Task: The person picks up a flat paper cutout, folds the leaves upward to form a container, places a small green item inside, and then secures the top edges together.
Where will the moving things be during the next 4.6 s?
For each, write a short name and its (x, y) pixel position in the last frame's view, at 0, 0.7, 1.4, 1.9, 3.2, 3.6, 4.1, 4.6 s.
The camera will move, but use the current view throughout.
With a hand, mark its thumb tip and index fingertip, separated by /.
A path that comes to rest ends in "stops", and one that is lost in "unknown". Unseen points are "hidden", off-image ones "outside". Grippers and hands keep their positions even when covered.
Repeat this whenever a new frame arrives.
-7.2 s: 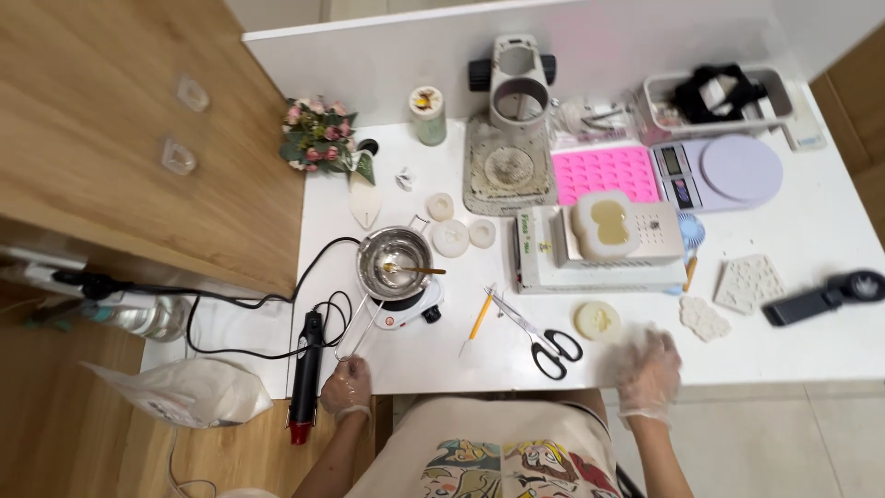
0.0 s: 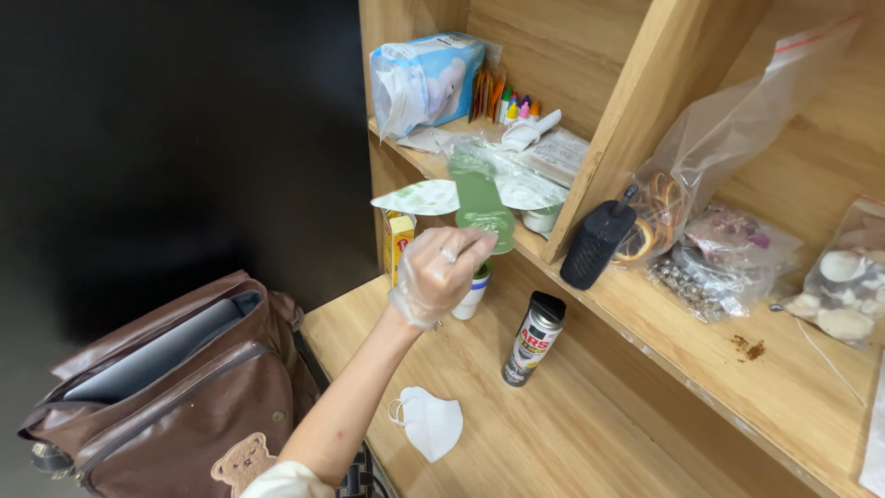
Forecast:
four-petal paper box cutout, white with green leaf print: (477, 198) (631, 495) outside outside outside outside outside outside
left hand: (475, 248)/(492, 239) (567, 387)/(571, 393) outside (716, 493)/(723, 471) outside outside outside outside
right hand: (566, 497)/(575, 469) outside/(670, 475) outside outside outside outside outside outside

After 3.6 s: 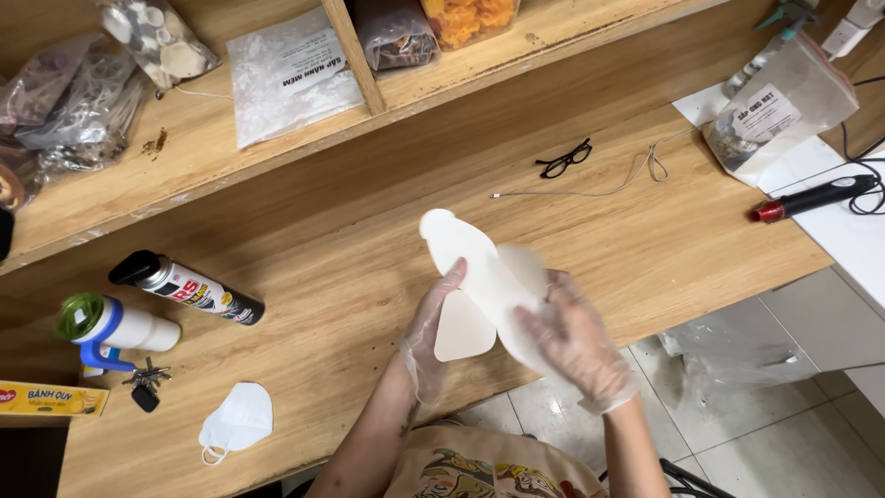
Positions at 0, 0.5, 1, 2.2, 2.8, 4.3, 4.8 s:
four-petal paper box cutout, white with green leaf print: (491, 288) (499, 270) (512, 289) (490, 276) (483, 338) (455, 350) (482, 343)
left hand: (462, 261)/(492, 268) (463, 268)/(490, 266) (500, 292)/(500, 278) (474, 296)/(432, 241) (510, 302)/(501, 286) (493, 310)/(483, 308) (497, 290)/(489, 294)
right hand: (519, 312)/(524, 273) (598, 287)/(564, 272) (550, 274)/(520, 278) (559, 276)/(560, 267) (538, 285)/(533, 292) (538, 305)/(522, 284) (555, 267)/(552, 252)

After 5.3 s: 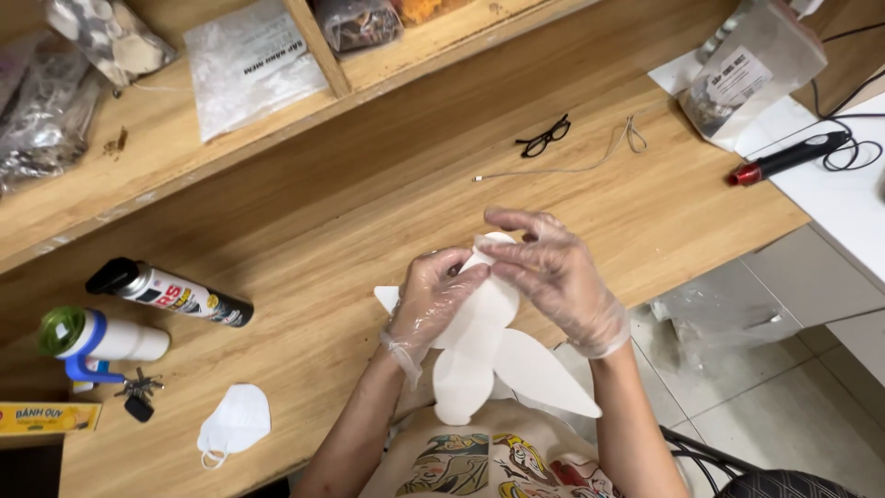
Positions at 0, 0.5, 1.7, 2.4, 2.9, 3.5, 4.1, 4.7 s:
four-petal paper box cutout, white with green leaf print: (477, 335) (450, 331) (464, 321) (430, 334) (438, 343) (417, 343) (442, 343) (447, 308)
small white paper scrap: hidden hidden hidden hidden hidden (514, 257) (501, 252) (481, 245)
left hand: (484, 268)/(486, 267) (481, 266)/(473, 263) (503, 297)/(476, 230) (497, 283)/(481, 272) (478, 284)/(472, 260) (425, 267)/(424, 248) (459, 263)/(445, 218) (462, 269)/(459, 244)
right hand: (495, 275)/(481, 246) (492, 274)/(483, 252) (507, 287)/(505, 283) (502, 279)/(493, 260) (490, 274)/(481, 253) (516, 261)/(512, 244) (465, 288)/(453, 254) (469, 284)/(468, 271)

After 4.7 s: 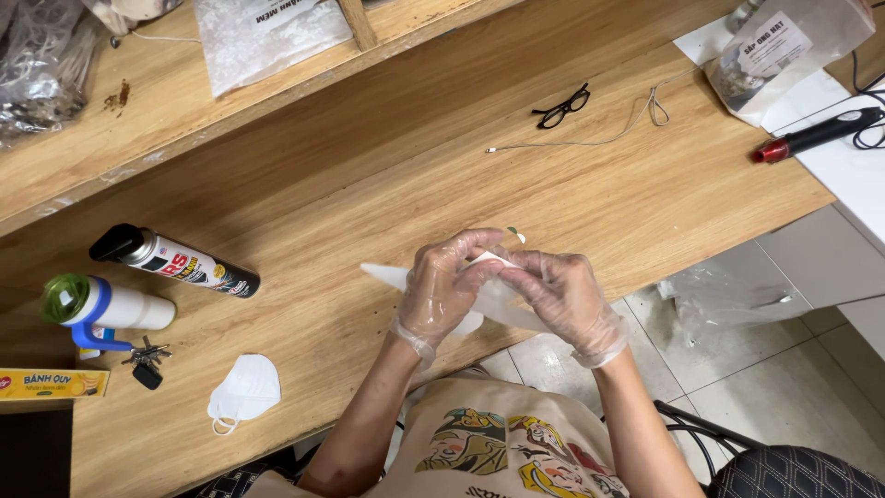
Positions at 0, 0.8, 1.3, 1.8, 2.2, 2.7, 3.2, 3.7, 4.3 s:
four-petal paper box cutout, white with green leaf print: (477, 297) (493, 293) (500, 282) (523, 306) (505, 308) (508, 316) (515, 321) (507, 324) (497, 325)
left hand: (500, 261)/(501, 234) (448, 226)/(449, 233) (442, 228)/(444, 217) (465, 241)/(448, 196) (510, 235)/(513, 215) (513, 232)/(519, 218) (531, 246)/(535, 215) (511, 241)/(513, 241) (488, 243)/(494, 247)
right hand: (503, 277)/(503, 263) (611, 228)/(584, 225) (558, 269)/(550, 274) (567, 276)/(555, 278) (532, 287)/(530, 290) (533, 263)/(531, 245) (538, 256)/(531, 231) (533, 247)/(532, 250) (575, 227)/(575, 232)

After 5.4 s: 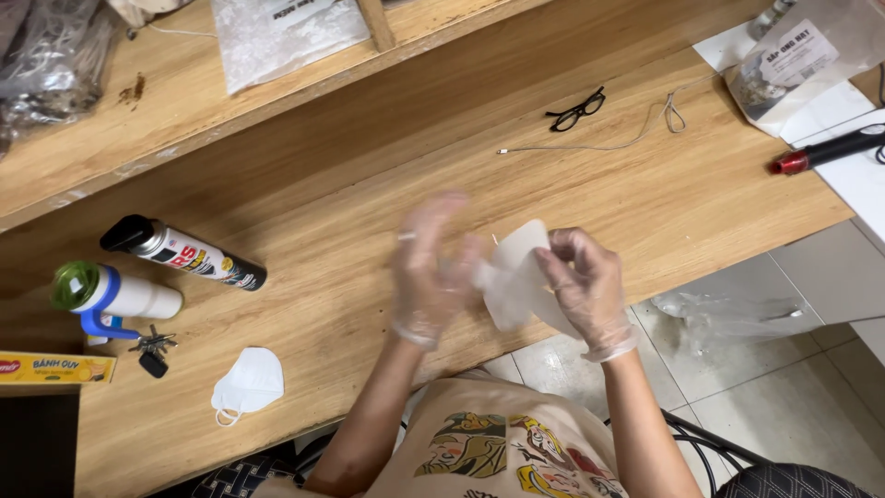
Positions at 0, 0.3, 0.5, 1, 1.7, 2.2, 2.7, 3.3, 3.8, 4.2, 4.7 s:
four-petal paper box cutout, white with green leaf print: (523, 279) (504, 314) (498, 316) (478, 331) (448, 314) (474, 224) (504, 241) (488, 257) (494, 263) (517, 276) (486, 267)
left hand: (472, 233)/(457, 202) (515, 245)/(511, 230) (508, 248)/(508, 235) (503, 253)/(511, 236) (423, 230)/(426, 208) (400, 221)/(384, 206) (469, 239)/(490, 221) (461, 213)/(446, 164) (465, 229)/(458, 184) (492, 248)/(507, 198) (447, 257)/(402, 173)
right hand: (539, 253)/(544, 251) (523, 264)/(531, 259) (537, 253)/(529, 257) (518, 263)/(511, 255) (566, 259)/(567, 233) (530, 275)/(522, 282) (534, 275)/(541, 258) (551, 272)/(552, 256) (532, 270)/(528, 274) (532, 267)/(531, 262) (546, 267)/(563, 246)

